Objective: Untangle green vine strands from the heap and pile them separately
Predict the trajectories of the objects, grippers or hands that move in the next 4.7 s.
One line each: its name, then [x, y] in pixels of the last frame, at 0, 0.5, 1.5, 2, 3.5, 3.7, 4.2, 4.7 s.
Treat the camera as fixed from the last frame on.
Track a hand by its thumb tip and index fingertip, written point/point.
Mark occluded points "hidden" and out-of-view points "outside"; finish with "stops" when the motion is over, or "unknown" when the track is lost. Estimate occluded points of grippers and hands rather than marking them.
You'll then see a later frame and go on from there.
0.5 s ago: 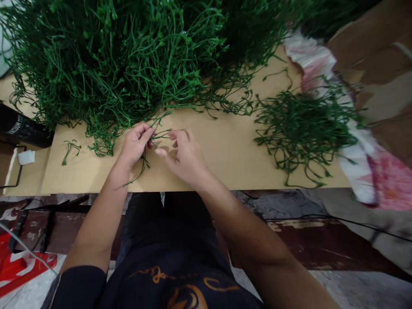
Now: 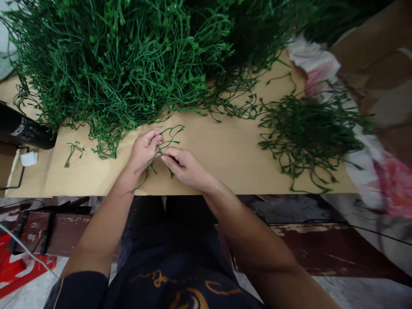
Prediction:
small bunch of green vine strands: [158, 150] [160, 150] [156, 146] [157, 148] [154, 149] [155, 151] [152, 155] [149, 163]
green vine strand: hidden [166, 160] [286, 152] hidden hidden hidden hidden hidden
green vine strand: hidden hidden hidden hidden hidden [167, 154] [168, 165] [169, 183]
left hand: [161, 137]/[162, 141] [161, 138]/[164, 142] [158, 131]/[158, 137] [160, 132]/[160, 137] [155, 128]/[156, 136] [157, 129]/[158, 136] [149, 128]/[148, 134] [144, 126]/[145, 133]
right hand: [161, 158]/[172, 166] [167, 166]/[182, 173] [290, 128]/[287, 150] [160, 152]/[170, 161] [307, 120]/[317, 110] [182, 151]/[183, 147] [156, 153]/[149, 161] [161, 213]/[159, 227]

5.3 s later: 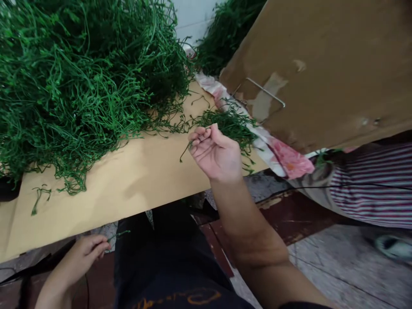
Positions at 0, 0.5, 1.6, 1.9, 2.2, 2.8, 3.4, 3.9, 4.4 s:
small bunch of green vine strands: [116, 238] [137, 214] [156, 202] [153, 184] [143, 179] [141, 185] [143, 191] hidden hidden
green vine strand: [187, 149] [148, 175] hidden hidden hidden hidden hidden hidden hidden
green vine strand: hidden hidden hidden hidden hidden [123, 188] [123, 196] [140, 188] [136, 154]
left hand: [109, 242]/[106, 255] [133, 216]/[137, 214] [158, 210]/[161, 223] [150, 186]/[153, 187] [148, 183]/[154, 188] [147, 190]/[149, 201] [147, 198]/[149, 210] [146, 213]/[148, 223] [141, 169]/[146, 177]
right hand: [208, 123]/[204, 140] [167, 160]/[162, 173] [157, 176]/[157, 188] [168, 164]/[166, 174] [150, 166]/[151, 169] [146, 188]/[143, 189] [147, 194]/[152, 198] [160, 162]/[163, 167] [143, 223]/[132, 226]

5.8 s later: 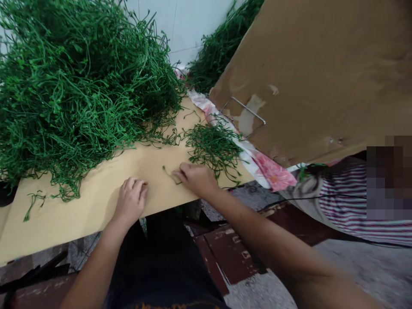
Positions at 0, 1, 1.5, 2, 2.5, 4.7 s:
tangled clump of green vine strands: hidden hidden hidden [115, 90] [37, 165] [79, 188]
green vine strand: [171, 175] [184, 173] stops
left hand: [145, 190]/[148, 186] [117, 188]/[117, 186] [161, 164]/[150, 133] [99, 106]/[105, 103] outside/[20, 160] [72, 179]/[79, 186]

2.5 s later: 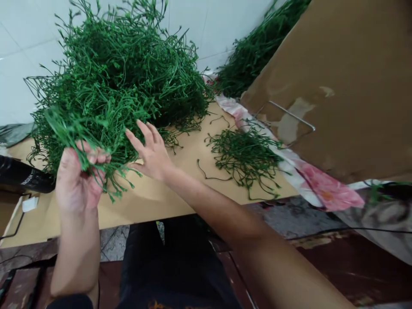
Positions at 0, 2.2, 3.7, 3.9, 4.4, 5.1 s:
tangled clump of green vine strands: [90, 154] [111, 180] [143, 178] [133, 187] [158, 177] [156, 190]
green vine strand: hidden hidden [168, 155] [237, 152] hidden hidden
left hand: [67, 147]/[79, 150] [107, 171]/[110, 179] [153, 162]/[149, 168] [140, 159]/[140, 162] [169, 160]/[167, 167] [165, 170]/[170, 169]
right hand: [131, 165]/[127, 133] [116, 163]/[112, 149] [173, 151]/[173, 164] [235, 136]/[232, 153] [201, 154]/[201, 147] [193, 164]/[195, 178]

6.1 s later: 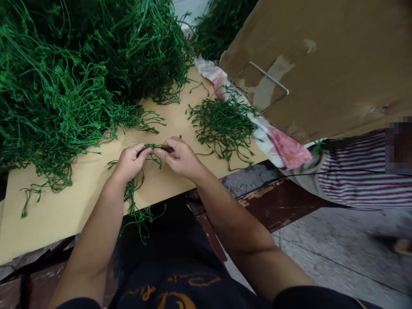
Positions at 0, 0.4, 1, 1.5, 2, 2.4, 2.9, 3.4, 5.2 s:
tangled clump of green vine strands: [138, 173] [136, 172] [139, 166] [139, 169] [131, 179] [130, 180] [114, 193] [123, 187] [110, 217]
green vine strand: hidden hidden hidden hidden hidden [145, 147] [178, 142] [164, 137] hidden
left hand: [150, 150]/[149, 156] [147, 148]/[147, 153] [147, 145]/[148, 150] [146, 154]/[145, 155] [136, 157]/[135, 159] [136, 159]/[137, 163] [106, 155]/[110, 159] [126, 143]/[127, 149] [98, 169]/[101, 185]
right hand: [156, 150]/[164, 154] [164, 146]/[164, 156] [171, 137]/[166, 137] [168, 138]/[165, 153] [146, 152]/[152, 148] [143, 155]/[145, 160] [213, 127]/[204, 148] [178, 139]/[178, 151] [194, 107]/[171, 108]

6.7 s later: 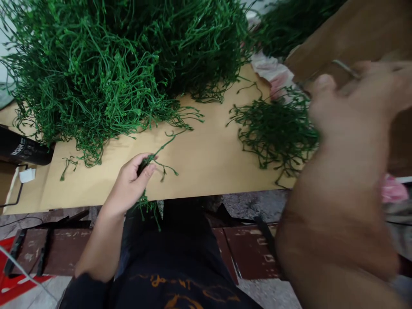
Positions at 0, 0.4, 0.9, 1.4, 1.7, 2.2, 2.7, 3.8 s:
tangled clump of green vine strands: [147, 172] [160, 168] [162, 168] [169, 165] [165, 164] [164, 162] [169, 164] [166, 175]
left hand: [152, 165]/[154, 159] [162, 160]/[168, 142] [165, 162]/[170, 160] [171, 159]/[175, 158] [165, 159]/[169, 159] [162, 156]/[167, 153] [164, 158]/[171, 153] [160, 156]/[167, 155]

